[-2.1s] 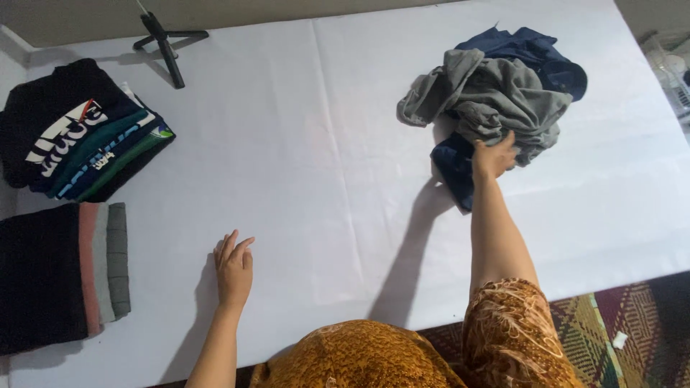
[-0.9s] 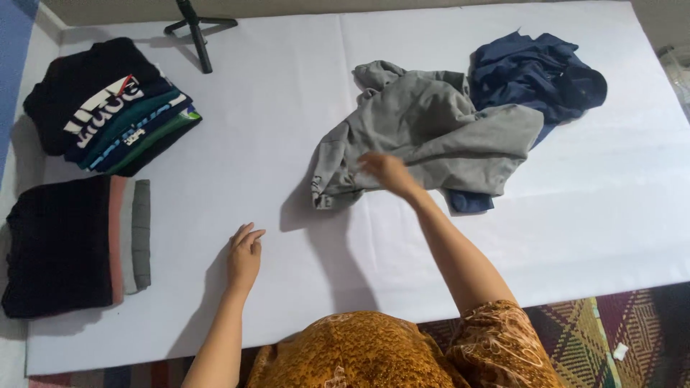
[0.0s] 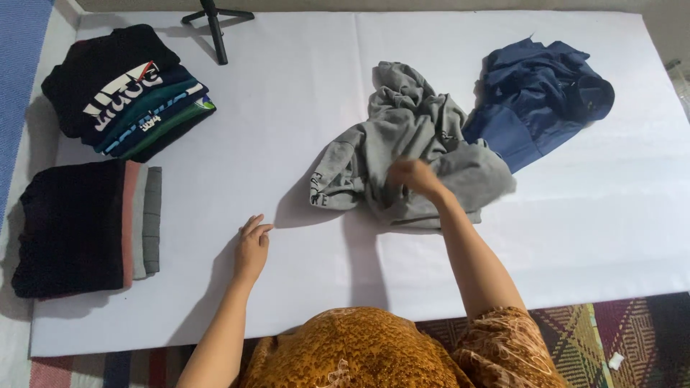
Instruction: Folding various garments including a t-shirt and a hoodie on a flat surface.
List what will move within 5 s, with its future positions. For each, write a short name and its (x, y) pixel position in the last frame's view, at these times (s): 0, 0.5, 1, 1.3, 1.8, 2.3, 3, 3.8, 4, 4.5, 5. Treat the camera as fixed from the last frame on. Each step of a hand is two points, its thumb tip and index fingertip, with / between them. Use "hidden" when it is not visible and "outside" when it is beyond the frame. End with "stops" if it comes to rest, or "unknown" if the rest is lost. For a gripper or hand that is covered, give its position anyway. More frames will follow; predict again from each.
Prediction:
gray hoodie: (412, 156) (411, 159) (401, 177) (404, 176) (380, 200) (365, 208) (301, 165) (304, 171) stops
navy blue shirt: (541, 99) (541, 99) (541, 99) (541, 99) (541, 99) (541, 99) (541, 99) (541, 99) (529, 93) (543, 83) (530, 89)
left hand: (265, 233)/(272, 227) (267, 232)/(273, 227) (267, 235)/(274, 228) (268, 234)/(276, 228) (241, 216)/(254, 214) (281, 227)/(266, 222) (137, 177)/(127, 164) (179, 232)/(154, 223) (207, 230)/(182, 213) (219, 245)/(206, 228) (211, 242)/(206, 223)
right hand: (394, 180)/(389, 178) (403, 171)/(415, 160) (406, 147)/(414, 140) (396, 155)/(407, 147) (333, 216)/(329, 222) (418, 169)/(414, 144) (421, 141)/(423, 128) (439, 157)/(433, 150) (447, 147)/(441, 138) (515, 105)/(522, 86) (501, 111)/(497, 107)

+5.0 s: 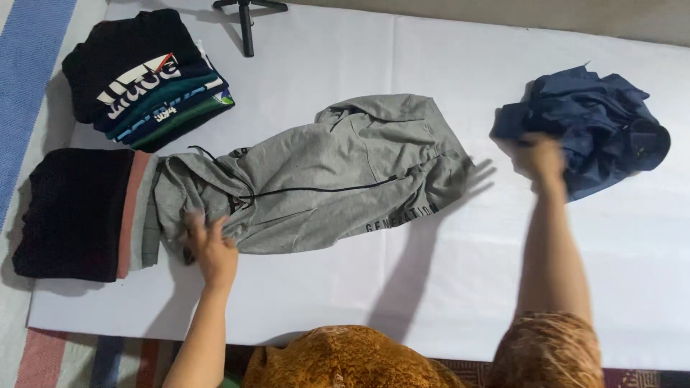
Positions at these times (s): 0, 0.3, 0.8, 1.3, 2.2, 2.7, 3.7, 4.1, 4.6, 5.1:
gray hoodie: (321, 180) (320, 183) (333, 217) (330, 219) (337, 239) (342, 239) (339, 184) (354, 145) (342, 154) (348, 160)
left hand: (224, 237)/(221, 218) (271, 251)/(265, 223) (252, 267)/(257, 261) (254, 172)/(250, 164) (264, 238)/(262, 250) (299, 209)/(282, 216) (228, 37)/(232, 40) (299, 82)/(279, 33) (250, 213)/(240, 188) (213, 218)/(221, 199)
right hand: (533, 141)/(528, 136) (442, 167)/(456, 160) (495, 230)/(490, 230) (434, 159)/(444, 136) (472, 206)/(477, 216) (475, 219)/(477, 221) (506, 85)/(512, 90) (452, 97)/(477, 57) (470, 191)/(480, 171) (489, 211)/(507, 198)

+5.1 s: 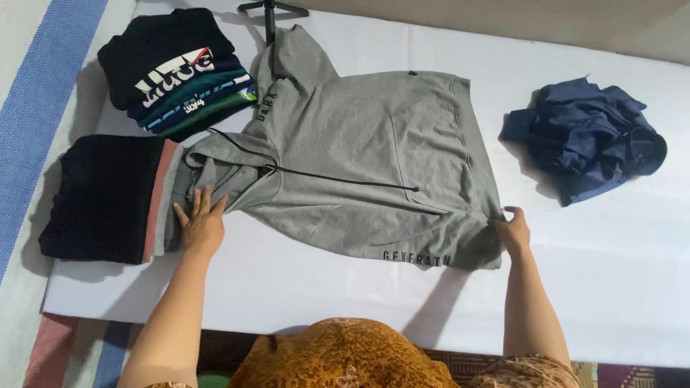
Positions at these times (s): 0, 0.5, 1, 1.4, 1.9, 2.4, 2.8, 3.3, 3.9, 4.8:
gray hoodie: (354, 164) (351, 163) (352, 166) (351, 168) (353, 175) (358, 180) (359, 185) (359, 186) (358, 188) (353, 190)
left hand: (215, 216)/(224, 198) (310, 245)/(317, 230) (280, 267)/(286, 267) (273, 257)/(284, 244) (273, 260)/(283, 253) (195, 208)/(191, 206) (193, 182)/(188, 175) (178, 192)/(187, 181) (132, 162)/(135, 154) (196, 159)/(195, 147)
right hand: (491, 220)/(509, 209) (486, 248)/(478, 242) (499, 214)/(499, 226) (497, 219)/(494, 222) (508, 232)/(505, 235) (514, 233)/(524, 236) (510, 237)/(519, 236) (509, 234)/(522, 236) (511, 236)/(524, 238) (509, 215)/(534, 199)

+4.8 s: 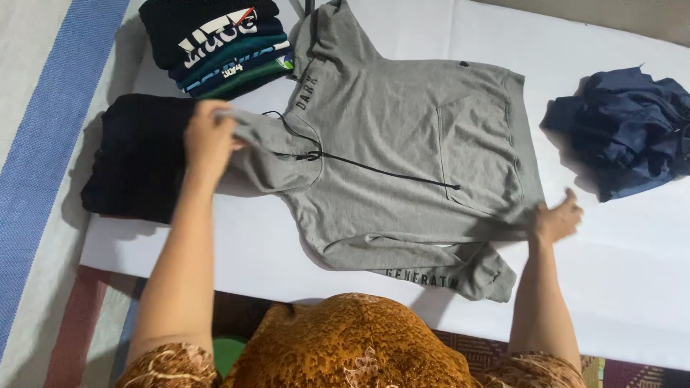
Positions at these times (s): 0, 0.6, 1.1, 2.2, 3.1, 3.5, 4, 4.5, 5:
gray hoodie: (386, 164) (406, 166) (407, 166) (403, 162) (402, 158) (404, 163) (394, 148) stops
left hand: (231, 118)/(230, 106) (342, 117)/(343, 99) (340, 181)/(338, 148) (313, 206)/(322, 195) (299, 239)/(313, 235) (289, 226)/(301, 221) (292, 172)/(294, 162) (279, 176)/(283, 169) (282, 181)/(282, 164)
right hand: (541, 204)/(571, 190) (461, 159)/(457, 158) (425, 146)/(430, 139) (481, 174)/(490, 160) (542, 223)/(541, 225) (561, 210)/(554, 207) (534, 164)/(535, 165) (537, 161)/(543, 153) (522, 179)/(524, 171)

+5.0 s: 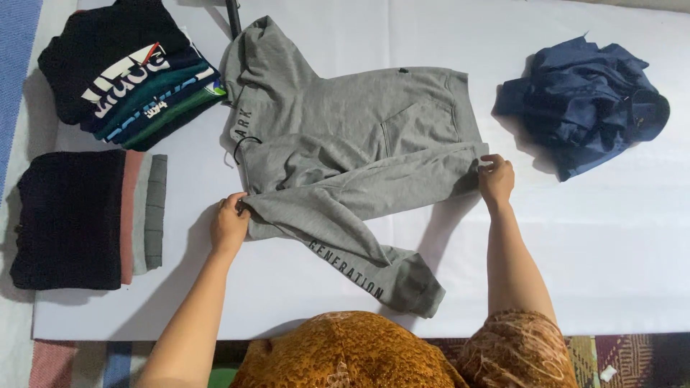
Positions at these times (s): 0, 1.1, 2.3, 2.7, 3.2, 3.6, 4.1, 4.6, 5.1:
left hand: (247, 210)/(244, 194) (271, 206)/(272, 200) (267, 191)/(263, 189) (272, 197)/(267, 182) (259, 188)/(259, 182) (254, 195)/(245, 185) (307, 212)/(301, 185) (307, 228)/(312, 203) (303, 235)/(309, 212)
right hand: (484, 170)/(484, 161) (427, 214)/(426, 211) (474, 111)/(468, 98) (447, 153)/(452, 151) (470, 149)/(468, 140) (471, 165)/(479, 148) (439, 159)/(459, 137) (438, 174)/(455, 154) (436, 187)/(454, 167)

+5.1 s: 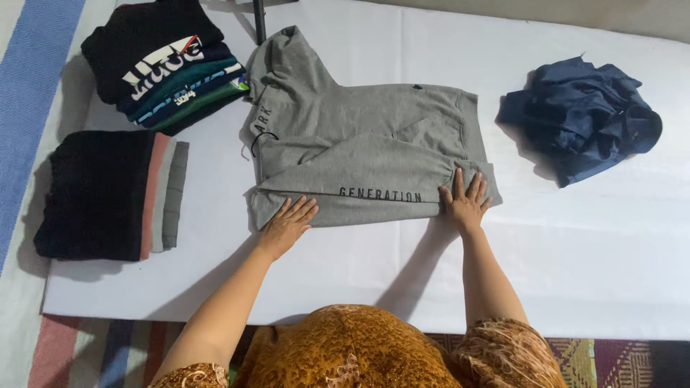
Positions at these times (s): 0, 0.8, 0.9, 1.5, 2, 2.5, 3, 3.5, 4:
gray hoodie: (364, 153) (357, 178) (357, 178) (350, 182) (347, 184) (349, 179) (351, 200) (352, 204) (350, 206)
left hand: (310, 228)/(316, 206) (298, 251)/(304, 234) (296, 229)/(302, 218) (248, 118)/(248, 109) (258, 115)/(245, 100) (247, 112)/(238, 107) (250, 198)/(245, 189) (245, 204)/(242, 196) (249, 198)/(251, 193)
right hand: (441, 188)/(460, 169) (445, 207)/(461, 197) (450, 196)/(465, 184) (455, 136)/(460, 120) (461, 114)/(454, 109) (469, 115)/(467, 111) (474, 180)/(464, 174) (479, 191)/(469, 184) (459, 181)/(456, 170)

